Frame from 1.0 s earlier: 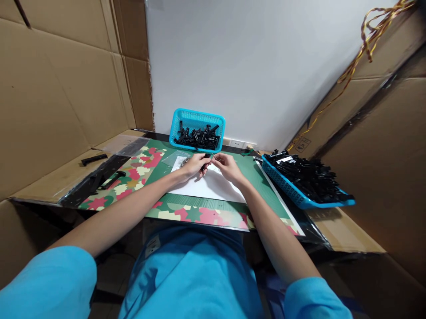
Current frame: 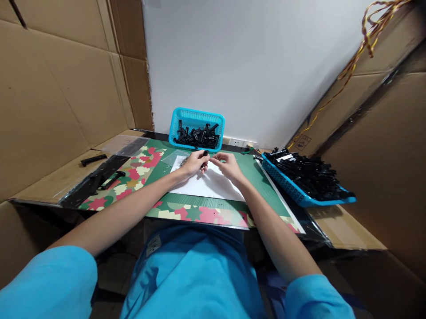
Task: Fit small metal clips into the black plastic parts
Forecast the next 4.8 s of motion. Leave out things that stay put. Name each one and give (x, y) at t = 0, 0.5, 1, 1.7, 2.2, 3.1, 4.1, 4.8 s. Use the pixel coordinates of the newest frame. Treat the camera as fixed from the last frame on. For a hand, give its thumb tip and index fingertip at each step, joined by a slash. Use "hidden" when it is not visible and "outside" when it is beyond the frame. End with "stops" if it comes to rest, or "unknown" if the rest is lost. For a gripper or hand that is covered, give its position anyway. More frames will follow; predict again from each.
black plastic part: (204, 157) (206, 159) (204, 156) (208, 165) stops
left hand: (212, 156)/(209, 160) (212, 156)/(210, 161) (209, 149)/(210, 155) (213, 165)/(214, 170) (215, 164)/(208, 173) (213, 167)/(209, 174) (212, 166)/(215, 173) (212, 162)/(216, 169)

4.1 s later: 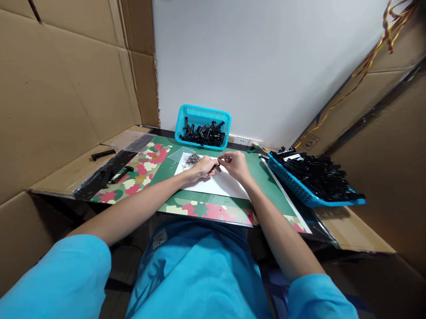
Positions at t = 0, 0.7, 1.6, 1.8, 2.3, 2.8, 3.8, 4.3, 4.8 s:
black plastic part: (215, 166) (215, 164) (227, 160) (226, 160) (222, 156) (222, 156) (209, 150) (208, 151) (218, 153)
left hand: (218, 163)/(221, 170) (218, 159)/(222, 167) (225, 154)/(223, 159) (224, 153)/(222, 159) (219, 149)/(217, 156) (220, 159)/(221, 155) (215, 153)/(211, 149) (215, 155)/(217, 152) (223, 154)/(221, 158)

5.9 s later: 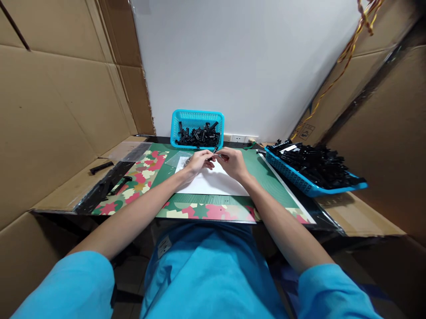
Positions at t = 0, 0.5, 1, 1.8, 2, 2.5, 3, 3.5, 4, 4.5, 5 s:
left hand: (215, 154)/(214, 157) (215, 150)/(214, 142) (214, 149)/(214, 142) (214, 149)/(216, 144) (213, 149)/(216, 147) (212, 146)/(215, 147) (210, 146)/(214, 152) (211, 146)/(210, 154) (212, 147)/(209, 156) (211, 145)/(210, 154) (215, 160)/(215, 157)

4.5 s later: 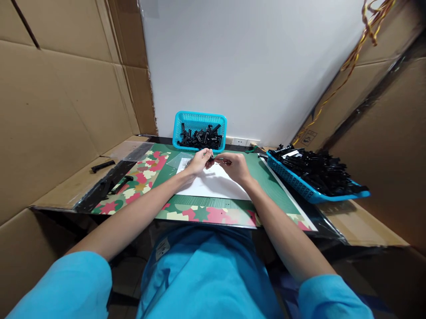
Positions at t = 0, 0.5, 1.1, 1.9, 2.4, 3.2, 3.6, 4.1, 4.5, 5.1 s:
black plastic part: (214, 159) (217, 160) (214, 167) (213, 169) (213, 169) (204, 154) (201, 149) (203, 150) (213, 164) (215, 168)
left hand: (214, 148)/(212, 156) (216, 163)/(217, 159) (212, 170)/(215, 169) (212, 173)/(212, 175) (213, 173)/(210, 176) (212, 157)/(211, 156) (204, 147)/(200, 147) (205, 148)/(205, 147) (214, 166)/(216, 163) (216, 173)/(216, 170)
right hand: (217, 160)/(214, 160) (222, 160)/(218, 161) (223, 155)/(220, 158) (213, 157)/(217, 161) (214, 158)/(217, 163) (228, 148)/(224, 149) (211, 167)/(213, 169) (213, 164)/(213, 165) (225, 163)/(221, 162) (226, 167)/(222, 162)

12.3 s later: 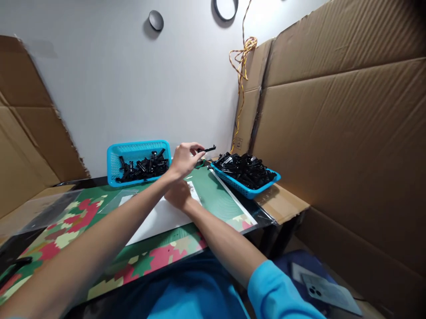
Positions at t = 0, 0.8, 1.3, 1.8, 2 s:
black plastic part: (206, 150) (229, 153) hidden hidden hidden
left hand: (207, 151)/(206, 150) (229, 148)/(230, 154) (166, 150)/(169, 151) (151, 170)/(147, 171) (155, 167)/(150, 169)

